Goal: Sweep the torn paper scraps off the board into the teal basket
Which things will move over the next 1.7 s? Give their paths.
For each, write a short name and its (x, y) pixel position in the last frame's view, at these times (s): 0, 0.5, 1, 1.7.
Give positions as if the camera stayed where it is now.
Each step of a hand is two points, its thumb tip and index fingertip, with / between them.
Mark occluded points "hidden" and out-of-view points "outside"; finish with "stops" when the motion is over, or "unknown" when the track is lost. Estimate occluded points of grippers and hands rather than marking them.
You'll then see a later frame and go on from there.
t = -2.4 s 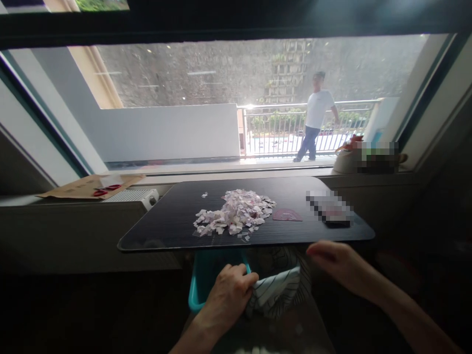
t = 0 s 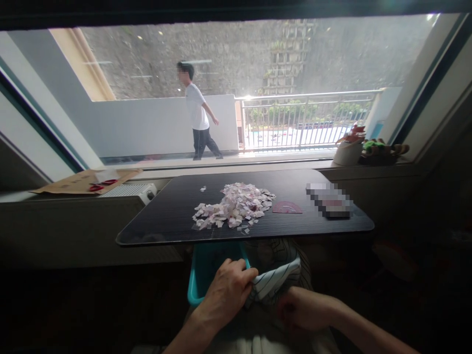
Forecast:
pale striped fabric bag: (279, 273) (279, 273) (278, 273) (274, 285)
left hand: (248, 282)/(254, 284) (248, 281)/(256, 284) (247, 282)/(255, 285) (234, 302)/(245, 306)

